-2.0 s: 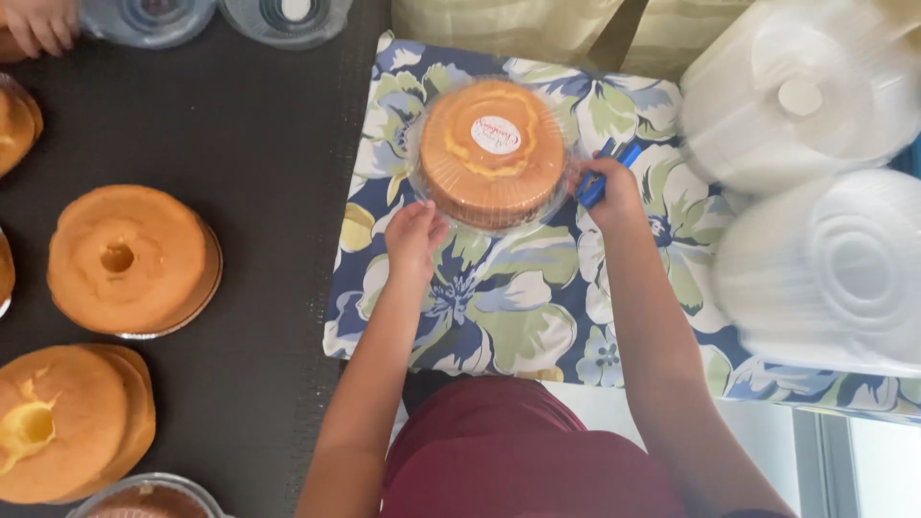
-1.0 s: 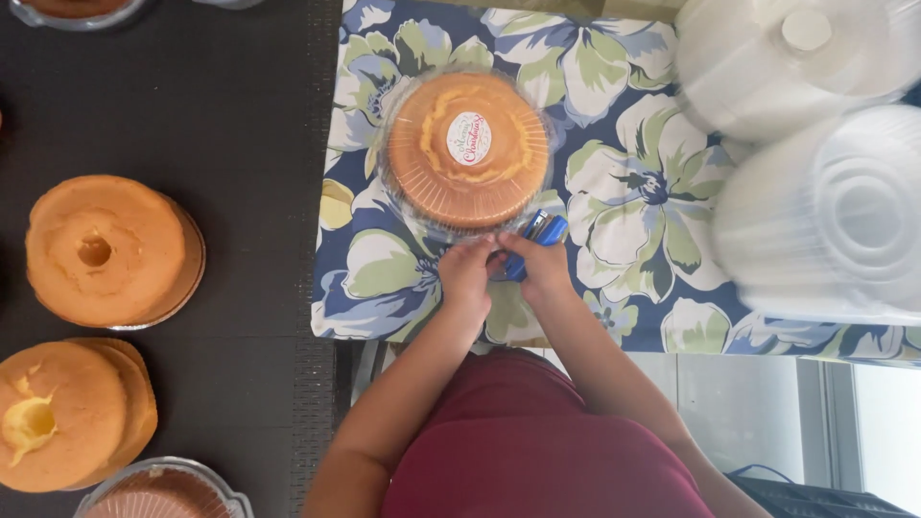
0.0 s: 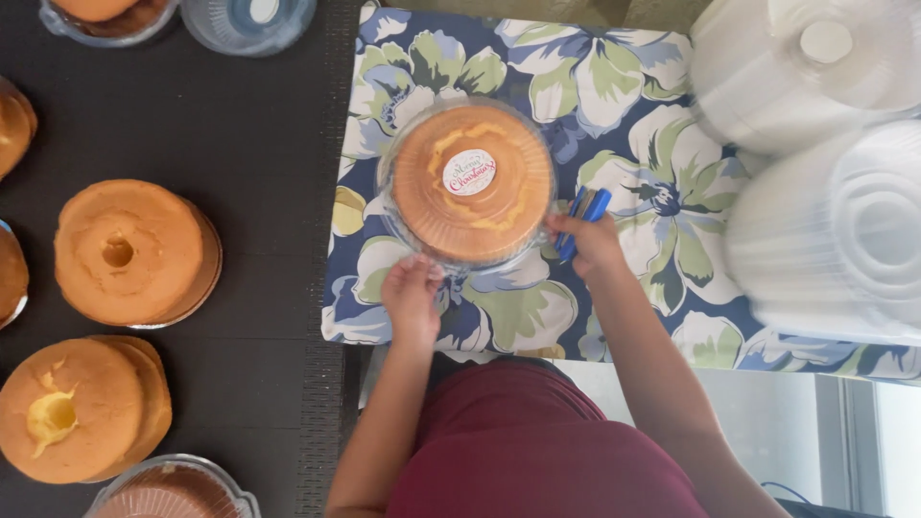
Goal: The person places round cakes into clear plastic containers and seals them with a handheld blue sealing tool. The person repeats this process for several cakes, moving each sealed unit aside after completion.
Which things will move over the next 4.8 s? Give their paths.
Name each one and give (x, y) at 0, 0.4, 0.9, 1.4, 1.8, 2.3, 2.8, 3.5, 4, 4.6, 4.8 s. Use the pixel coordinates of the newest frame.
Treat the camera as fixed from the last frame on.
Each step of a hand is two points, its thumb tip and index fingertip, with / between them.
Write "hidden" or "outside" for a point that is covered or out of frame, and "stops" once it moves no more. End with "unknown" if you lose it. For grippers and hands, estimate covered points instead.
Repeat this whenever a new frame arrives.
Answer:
round cake in clear plastic container: (469, 184) (459, 192) (453, 199) (449, 211) (447, 211) (450, 213) (447, 214) stops
small blue stapler: (581, 223) (525, 291) (564, 238) (567, 271) (556, 284) (549, 274) (537, 267) (532, 267) (594, 271) (556, 249) (554, 248)
left hand: (423, 257)/(418, 263) (501, 268)/(494, 277) (475, 286)/(464, 292) (507, 280)/(500, 283) (503, 282)/(498, 282) (509, 284)/(504, 286) (507, 284)/(503, 284) (532, 254)/(532, 254) (378, 288)/(366, 295) (388, 286)/(386, 288) (387, 290)/(379, 290)
right hand: (544, 219)/(564, 211) (495, 274)/(510, 274) (530, 232)/(546, 227) (541, 257)/(545, 266) (554, 251)/(542, 289) (543, 254)/(540, 279) (537, 249)/(539, 286) (536, 247)/(537, 273) (566, 265)/(570, 263) (527, 258)/(538, 246) (525, 259)/(539, 248)

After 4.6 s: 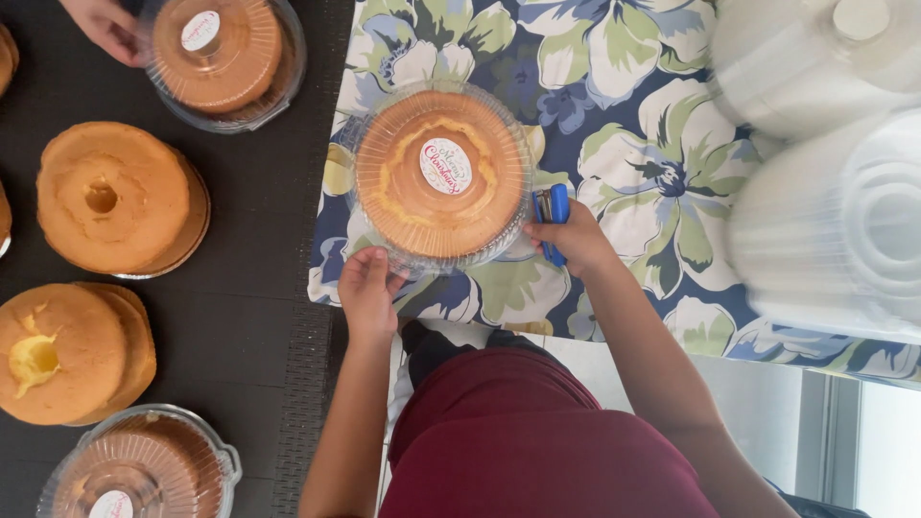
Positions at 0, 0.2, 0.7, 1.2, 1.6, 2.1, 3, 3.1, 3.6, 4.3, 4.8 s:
round cake in clear plastic container: (439, 176) (439, 174) (440, 174) (441, 173) (440, 173) (440, 175) (441, 176) (440, 176) (442, 177) (437, 169) (507, 172)
small blue stapler: (553, 223) (551, 223) (549, 227) (537, 266) (530, 270) (528, 268) (529, 273) (527, 273) (524, 280) (571, 273) (559, 281)
left hand: (377, 251)/(375, 253) (375, 254)/(367, 253) (482, 258)/(477, 262) (487, 256)/(486, 259) (486, 257)/(485, 259) (488, 256)/(485, 261) (490, 257)/(488, 261) (489, 257)/(487, 260) (515, 239)/(517, 259) (367, 220)/(370, 226) (520, 250)/(517, 258)
right hand: (522, 231)/(535, 219) (520, 231)/(535, 222) (524, 232)/(534, 226) (535, 248)/(516, 256) (527, 254)/(510, 250) (525, 252)/(506, 251) (528, 254)/(507, 260) (525, 254)/(505, 260) (522, 251)/(507, 256) (542, 275)/(550, 258) (537, 260)/(548, 259)

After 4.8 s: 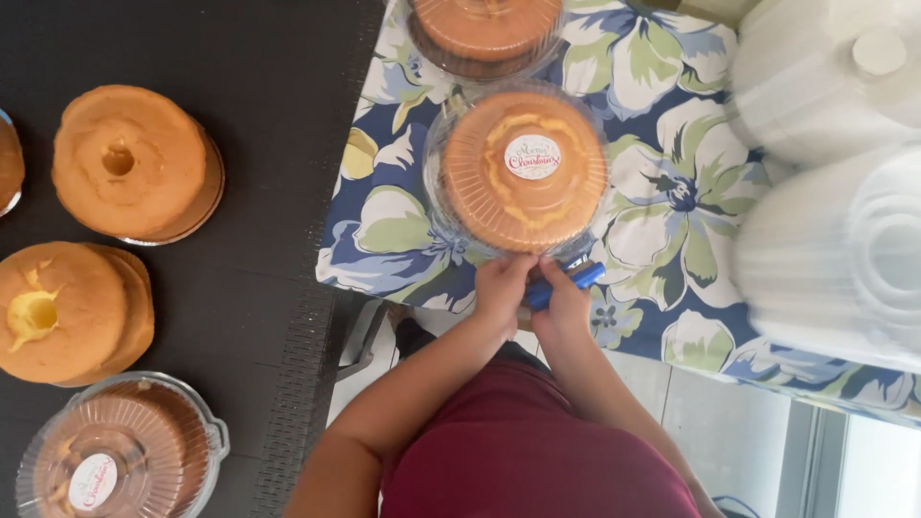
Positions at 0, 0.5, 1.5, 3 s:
small blue stapler: (563, 283) (577, 288) (541, 295) (574, 318)
left hand: (527, 249)/(523, 257) (525, 256)/(510, 258) (535, 258)/(526, 263) (446, 194)/(442, 197)
right hand: (543, 261)/(554, 261) (557, 266)/(558, 270) (553, 272)/(530, 276) (550, 304)/(558, 298)

